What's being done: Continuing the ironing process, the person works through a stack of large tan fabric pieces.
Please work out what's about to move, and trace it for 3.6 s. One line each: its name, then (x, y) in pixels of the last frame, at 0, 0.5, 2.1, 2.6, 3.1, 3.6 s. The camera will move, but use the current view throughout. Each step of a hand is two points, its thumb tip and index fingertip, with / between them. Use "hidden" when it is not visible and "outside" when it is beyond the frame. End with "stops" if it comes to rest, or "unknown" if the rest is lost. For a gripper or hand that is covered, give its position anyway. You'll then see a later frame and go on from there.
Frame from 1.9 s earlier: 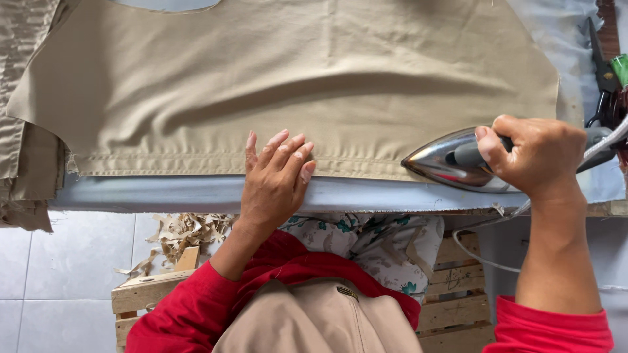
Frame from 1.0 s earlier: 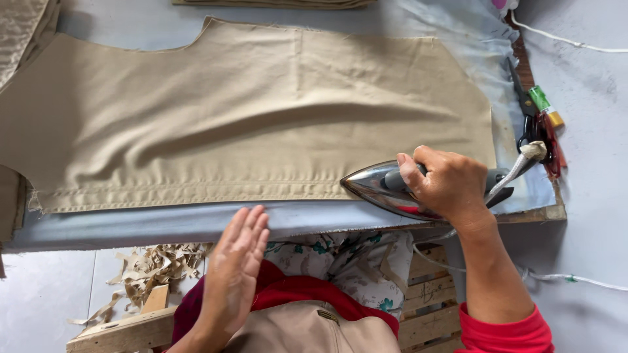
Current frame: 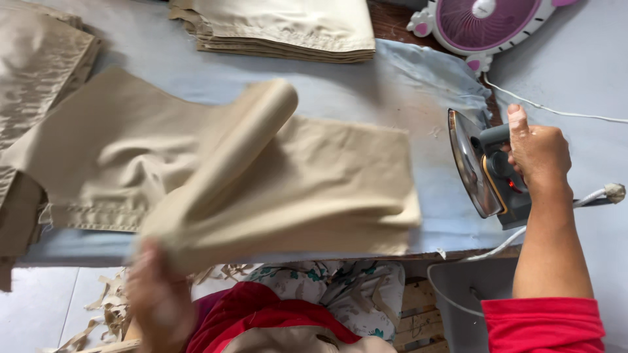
grey electric iron: (493, 169) (427, 154) stops
tan fabric piece: (235, 176) (211, 209) (286, 29) (266, 167) (276, 167) (252, 163)
left hand: (156, 250)/(162, 234) (98, 290)/(112, 268) (52, 79)/(83, 53) (200, 225)/(208, 210) (205, 108)/(198, 87) (167, 164)/(142, 148)
right hand: (511, 112)/(505, 157) (380, 103)/(384, 105) (440, 75)/(434, 48) (367, 197)/(366, 191) (362, 192)/(364, 189) (335, 251)/(335, 235)

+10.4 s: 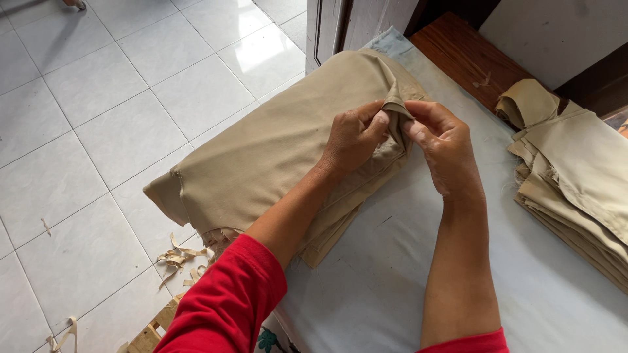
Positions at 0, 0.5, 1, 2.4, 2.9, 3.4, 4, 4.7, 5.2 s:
tan fabric piece: (289, 147) (285, 151) (305, 150) (444, 206) (521, 252) (606, 304) (515, 347) (475, 305) (409, 246)
left hand: (386, 120)/(393, 106) (393, 122)/(394, 105) (362, 173)/(367, 158) unknown
right hand: (406, 126)/(407, 108) (411, 129)/(411, 125) (405, 140)/(407, 136) (627, 271)/(619, 260) unknown

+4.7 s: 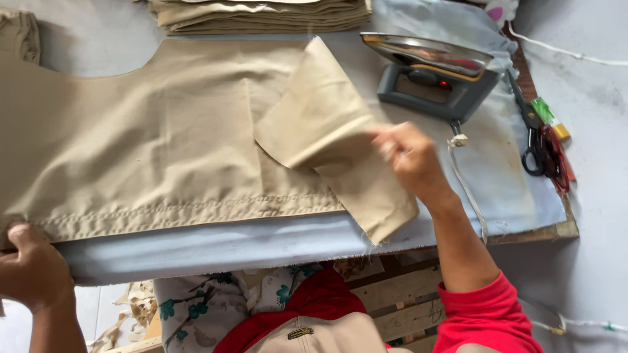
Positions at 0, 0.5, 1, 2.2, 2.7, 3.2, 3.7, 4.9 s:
grey electric iron: (432, 78) (457, 40) (458, 48) (458, 48) (459, 40) (496, 58) stops
tan fabric piece: (206, 137) (210, 145) (206, 149) (245, 148) (233, 151) (238, 149) (244, 158) (259, 144)
left hand: (18, 231)/(44, 238) (17, 242)/(36, 257) (18, 243)/(32, 260) (58, 224)/(48, 211) (60, 239)/(40, 220) (57, 237)/(40, 216) (58, 240)/(36, 216) (356, 222)/(356, 189)
right hand: (391, 151)/(378, 143) (435, 85)/(441, 55) (483, 193)/(483, 174) (490, 163)/(479, 140) (431, 76)/(433, 57) (373, 185)/(386, 164) (477, 106)/(486, 72) (472, 113)/(489, 114)

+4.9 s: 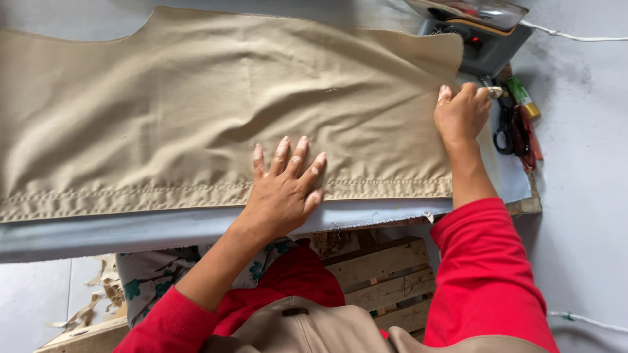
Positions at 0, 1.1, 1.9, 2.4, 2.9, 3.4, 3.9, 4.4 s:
grey electric iron: (476, 31) (476, 31) (472, 20) outside (475, 67) (257, 169) (250, 158) (250, 158)
tan fabric piece: (226, 118) (249, 115) (229, 112) (223, 119) (216, 138) (191, 107) (184, 116) (189, 100)
right hand: (445, 90)/(462, 92) (455, 142)/(471, 123) (468, 76)/(458, 53) (473, 35)/(491, 15) (500, 67)/(487, 62) (248, 163)/(266, 132) (380, 136)/(389, 137) (366, 39)/(364, 20)

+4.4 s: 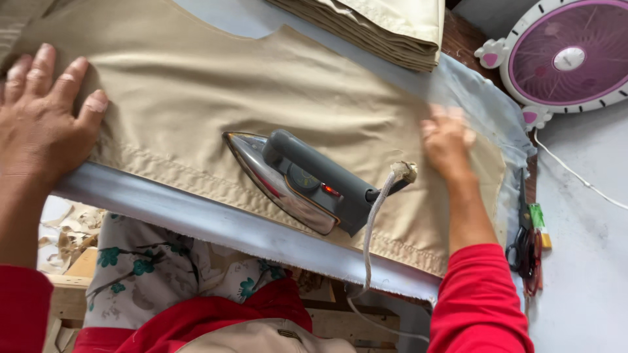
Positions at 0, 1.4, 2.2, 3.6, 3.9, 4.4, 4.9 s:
grey electric iron: (302, 182) (317, 126) (180, 138) (178, 176) (159, 163) (179, 173) (148, 169)
tan fabric piece: (270, 113) (232, 128) (180, 146) (187, 150) (195, 154) (216, 160) (238, 163)
left hand: (105, 101)/(88, 67) (59, 105)/(53, 82) outside outside outside outside outside/(3, 60)
right hand: (434, 129)/(438, 114) (293, 109)/(317, 110) (116, 122)/(165, 107) (113, 179)/(169, 154) (95, 152)/(148, 128) (113, 147)/(167, 135) (68, 136)/(146, 133)

